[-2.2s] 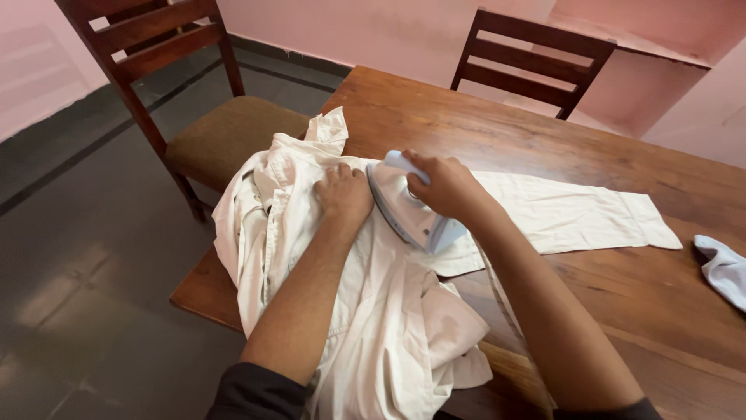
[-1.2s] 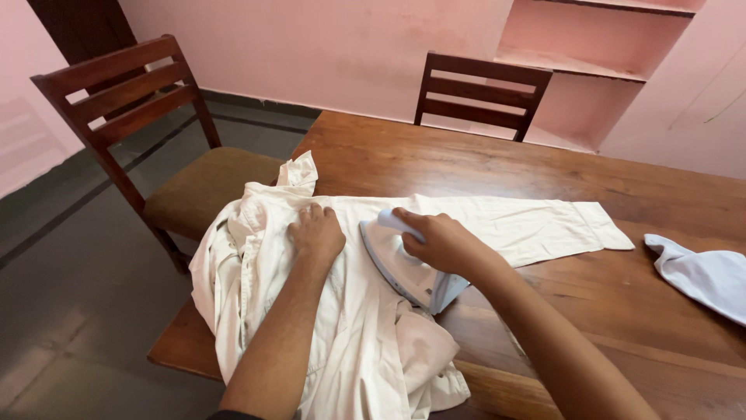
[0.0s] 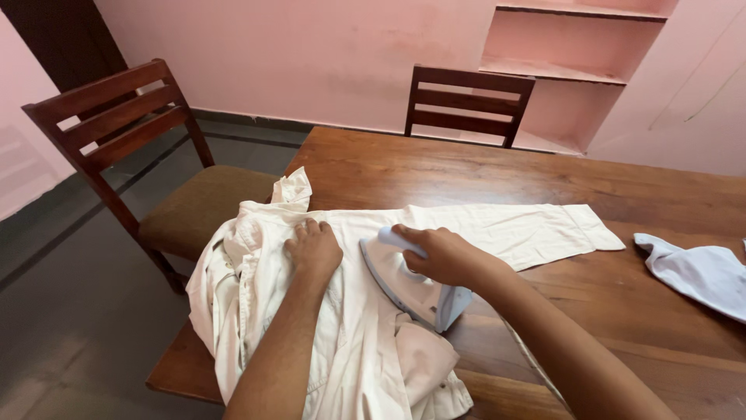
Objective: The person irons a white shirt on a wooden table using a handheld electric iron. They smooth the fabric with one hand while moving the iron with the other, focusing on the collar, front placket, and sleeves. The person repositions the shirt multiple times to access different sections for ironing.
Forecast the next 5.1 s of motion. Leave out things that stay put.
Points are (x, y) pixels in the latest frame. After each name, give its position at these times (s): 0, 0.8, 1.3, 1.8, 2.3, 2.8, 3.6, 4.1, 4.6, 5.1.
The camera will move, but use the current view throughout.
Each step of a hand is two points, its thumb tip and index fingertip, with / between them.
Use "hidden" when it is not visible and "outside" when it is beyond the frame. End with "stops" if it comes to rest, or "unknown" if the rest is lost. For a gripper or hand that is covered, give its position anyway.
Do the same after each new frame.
light blue and white electric iron: (411, 279) (376, 244) (388, 253) (422, 282) (410, 241) (421, 246) (449, 246) (447, 225) (482, 259) (486, 244)
left hand: (328, 240)/(320, 223) (328, 240)/(321, 221) (328, 239)/(321, 220) (351, 240)/(354, 221) (387, 260)/(377, 246) (384, 249)/(370, 230) (404, 241)/(401, 229) (415, 234)/(413, 224) (426, 274)/(420, 258) (444, 248)/(438, 234)
right hand: (410, 256)/(394, 227) (370, 219)/(361, 194) (381, 227)/(370, 202) (420, 258)/(407, 229) (406, 213)/(404, 191) (416, 217)/(411, 193) (447, 217)/(448, 194) (446, 198)/(445, 182) (474, 229)/(472, 205) (487, 212)/(488, 192)

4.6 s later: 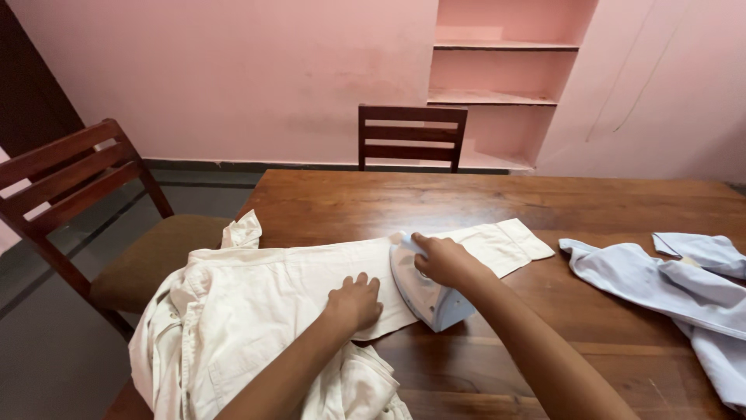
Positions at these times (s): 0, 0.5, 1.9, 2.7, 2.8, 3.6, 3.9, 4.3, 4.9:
light blue and white electric iron: (429, 283) (432, 269) (473, 284) (509, 302) (514, 300) (523, 281) (544, 302) (539, 267) (547, 272)
white long-sleeved shirt: (280, 323) (280, 323) (280, 323) (280, 323) (280, 323) (280, 323) (280, 323) (280, 323) (260, 361)
left hand: (379, 305)/(374, 289) (396, 277)/(391, 263) (419, 279)/(410, 269) (413, 278)/(397, 259) (413, 279)/(397, 260) (417, 284)/(405, 267) (416, 285)/(404, 268) (416, 285)/(403, 269) (348, 256)/(344, 248)
right hand: (418, 256)/(415, 234) (428, 239)/(429, 219) (470, 255)/(471, 236) (506, 275)/(508, 253) (512, 269)/(517, 248) (520, 251)/(523, 230) (544, 272)/(553, 249) (538, 239)/(544, 222) (545, 244)/(552, 223)

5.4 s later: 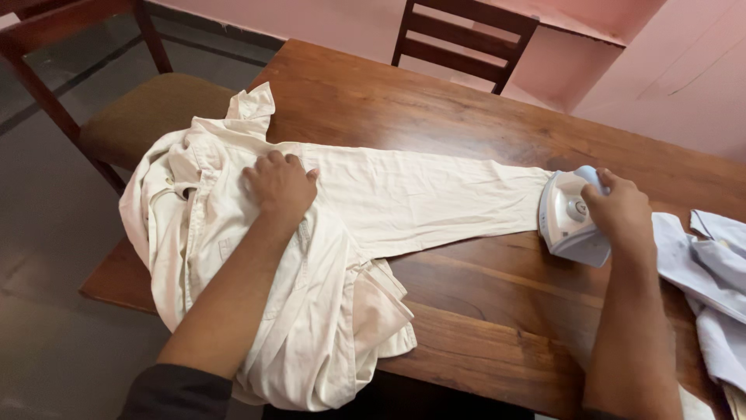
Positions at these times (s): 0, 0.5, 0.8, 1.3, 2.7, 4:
light blue and white electric iron: (575, 216) (420, 214) (374, 190) (360, 171) (397, 171) (446, 183)
white long-sleeved shirt: (291, 247) (298, 253) (303, 246) (310, 241) (311, 248) (306, 233)
left hand: (316, 171)/(289, 156) (328, 191)/(330, 183) (319, 180)/(316, 172) (317, 177)/(315, 173) (347, 181)/(332, 151) (403, 196)/(396, 174)
right hand: (586, 187)/(601, 168) (424, 186)/(423, 156) (369, 164)/(367, 136) (354, 145)/(353, 119) (395, 143)/(396, 117) (446, 155)/(449, 134)

